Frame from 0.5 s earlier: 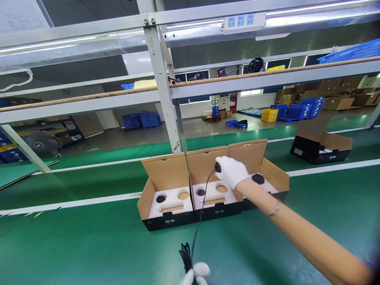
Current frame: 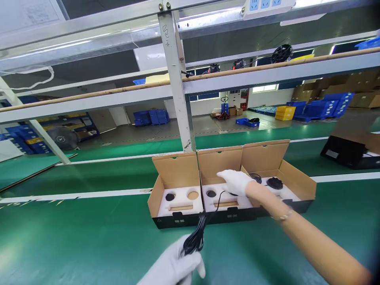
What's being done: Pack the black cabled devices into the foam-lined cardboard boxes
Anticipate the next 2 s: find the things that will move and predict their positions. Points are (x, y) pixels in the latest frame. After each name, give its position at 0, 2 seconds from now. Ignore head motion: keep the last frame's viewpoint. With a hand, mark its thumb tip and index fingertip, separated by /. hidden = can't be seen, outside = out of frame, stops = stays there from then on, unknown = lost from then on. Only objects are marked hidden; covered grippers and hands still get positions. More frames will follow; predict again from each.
black round device with cable: (209, 215) (223, 186)
right hand: (222, 191)/(220, 182) (216, 181)/(219, 178)

